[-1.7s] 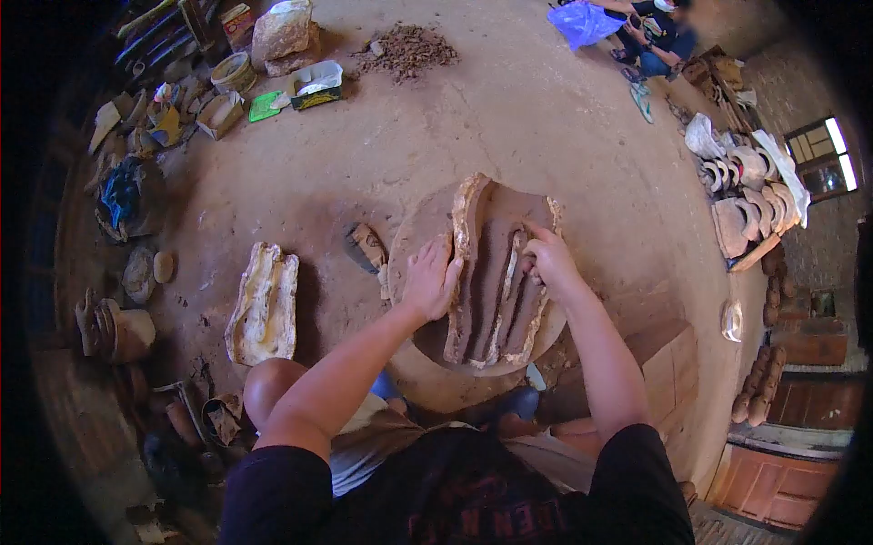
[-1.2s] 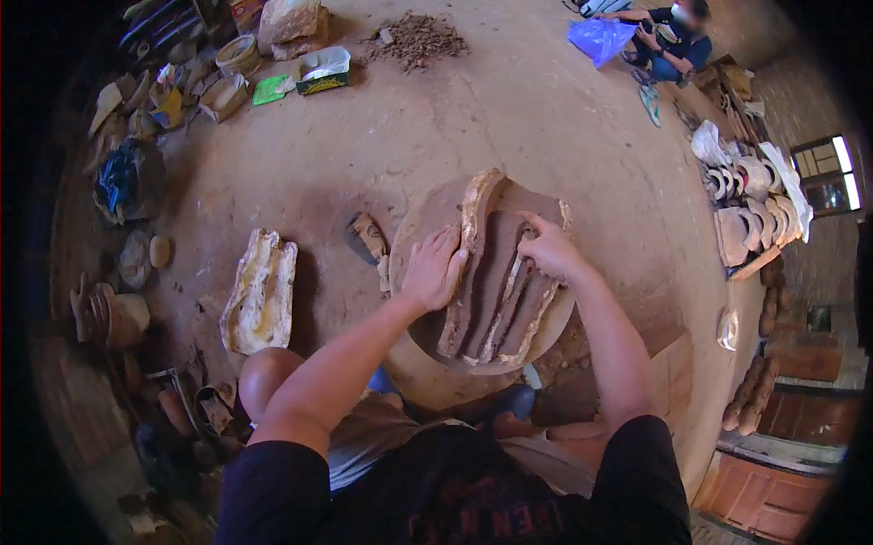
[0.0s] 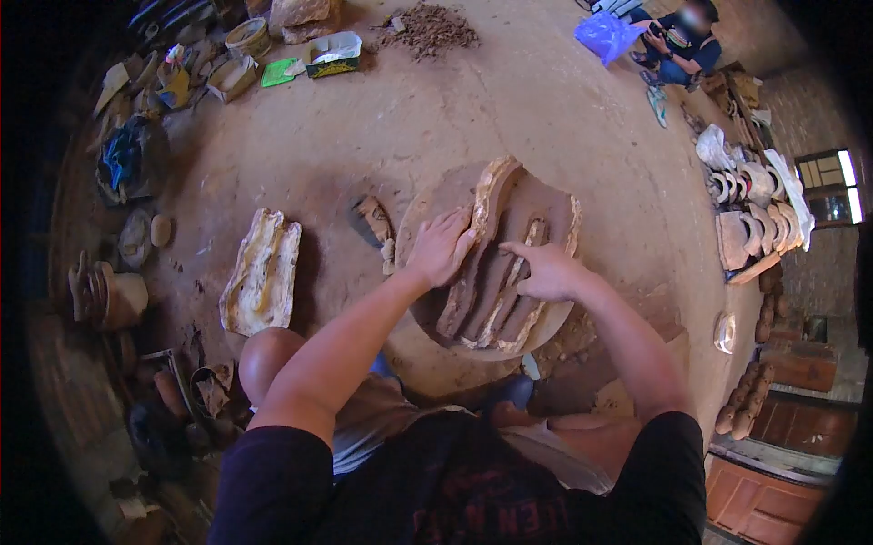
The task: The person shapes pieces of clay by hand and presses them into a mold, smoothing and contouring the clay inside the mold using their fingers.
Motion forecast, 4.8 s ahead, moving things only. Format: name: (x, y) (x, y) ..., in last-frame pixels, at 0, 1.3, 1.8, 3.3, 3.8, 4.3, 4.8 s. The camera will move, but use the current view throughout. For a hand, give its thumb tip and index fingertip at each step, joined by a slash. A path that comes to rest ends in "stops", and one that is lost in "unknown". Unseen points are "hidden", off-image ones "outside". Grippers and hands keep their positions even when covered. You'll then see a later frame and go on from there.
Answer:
left hand: (471, 235)/(467, 213) (470, 245)/(463, 219) (468, 248)/(460, 224) (479, 261)/(460, 231) (477, 255)/(459, 226) (472, 247)/(459, 221) (485, 253)/(474, 210)
right hand: (523, 287)/(506, 246) (490, 384)/(494, 332) (496, 372)/(496, 324) (510, 326)/(513, 299) (496, 233)/(499, 228) (496, 351)/(495, 307) (572, 304)/(593, 279)

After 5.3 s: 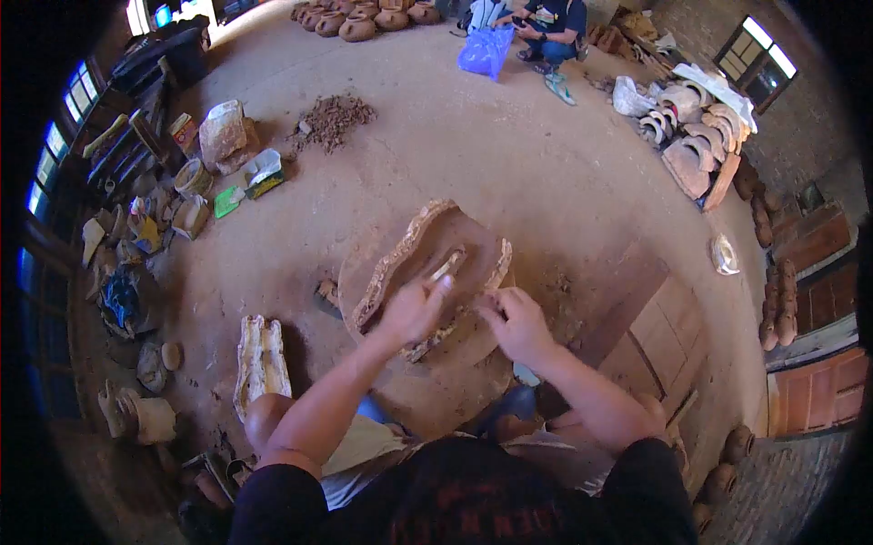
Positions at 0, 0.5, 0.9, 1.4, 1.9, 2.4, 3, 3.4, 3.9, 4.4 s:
clay-lined plaster mold: (428, 270) (424, 283) (424, 283) (424, 283) (424, 283) (424, 283) (440, 284) (430, 288) stops
piece of brown clay: (487, 302) (444, 332) (457, 349) (469, 377) (467, 359) (527, 357) (495, 340) (468, 325) (458, 349) (464, 347)
left hand: (448, 285)/(439, 295) (434, 299)/(458, 334) (462, 347)/(462, 353) (474, 366)/(471, 380) (469, 358)/(462, 353) (487, 343)/(476, 304) (398, 268)/(373, 266) (443, 300)/(471, 280) (430, 334)/(445, 290) (432, 347)/(450, 287)
right hand: (485, 312)/(491, 298) (443, 346)/(458, 322) (456, 366)/(468, 343) (469, 386)/(479, 370) (467, 375)/(477, 367) (531, 336)/(524, 336) (605, 286)/(600, 301) (473, 315)/(464, 269) (484, 307)/(466, 284) (491, 295)/(461, 283)

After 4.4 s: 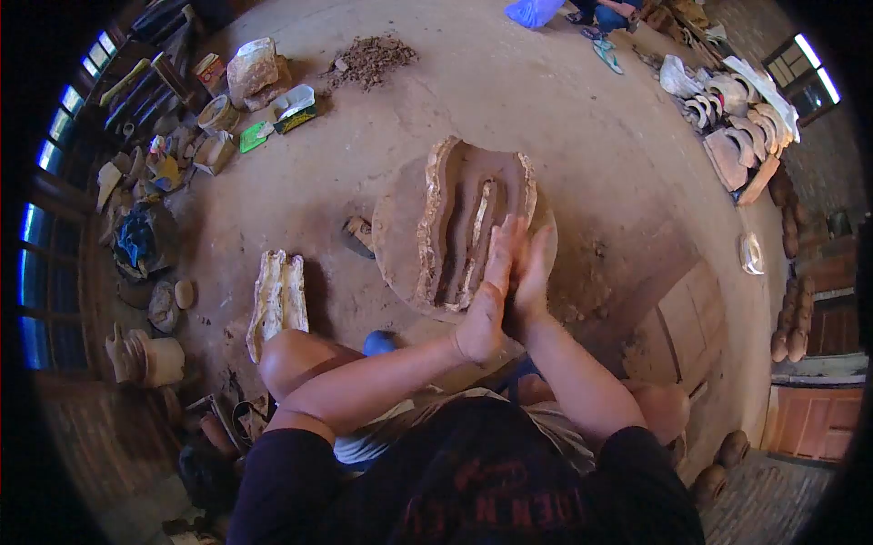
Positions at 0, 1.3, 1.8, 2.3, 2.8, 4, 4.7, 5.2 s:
piece of brown clay: (511, 289) (478, 230) (498, 217) (500, 220) (504, 225) stops
left hand: (485, 281)/(505, 221) (425, 202)/(406, 181) (418, 212)/(407, 192) (431, 223)/(413, 205) (434, 228)/(416, 210) (437, 232)/(415, 214) stops
right hand: (543, 237)/(509, 223) (462, 205)/(466, 200) (484, 174)/(488, 171) (479, 177)/(488, 178) (485, 186)/(496, 195) (493, 214)/(502, 220) (499, 233)/(507, 238) (504, 254)/(516, 257)

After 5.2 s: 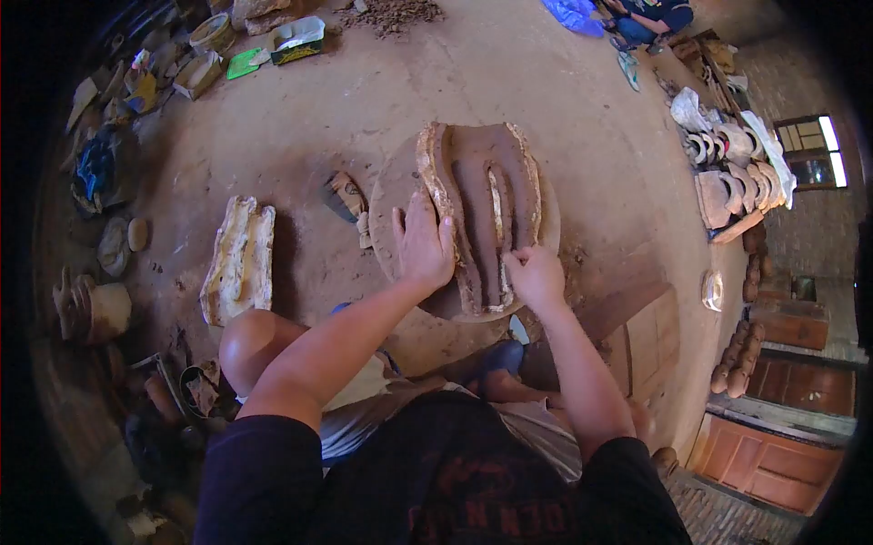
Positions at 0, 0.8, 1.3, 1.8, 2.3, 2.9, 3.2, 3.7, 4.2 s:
piece of brown clay: (506, 229) (506, 232) (504, 230) (504, 230) (504, 230) (507, 226) (494, 229) (489, 225) (486, 227)
left hand: (446, 221)/(424, 197) (445, 218)/(423, 193) (441, 211)/(426, 183) (442, 213)/(425, 186) (442, 214)/(426, 189) (442, 213)/(426, 187) (443, 210)/(427, 184) (438, 203)/(427, 175) (438, 198)/(429, 172)
right hand: (508, 256)/(516, 259) (507, 282)/(512, 282) (525, 185)/(522, 173) (515, 220)/(513, 224) (507, 283)/(510, 286) (517, 223)/(516, 213) (493, 207)/(499, 208) (487, 189)/(492, 174) (492, 190)/(499, 163)

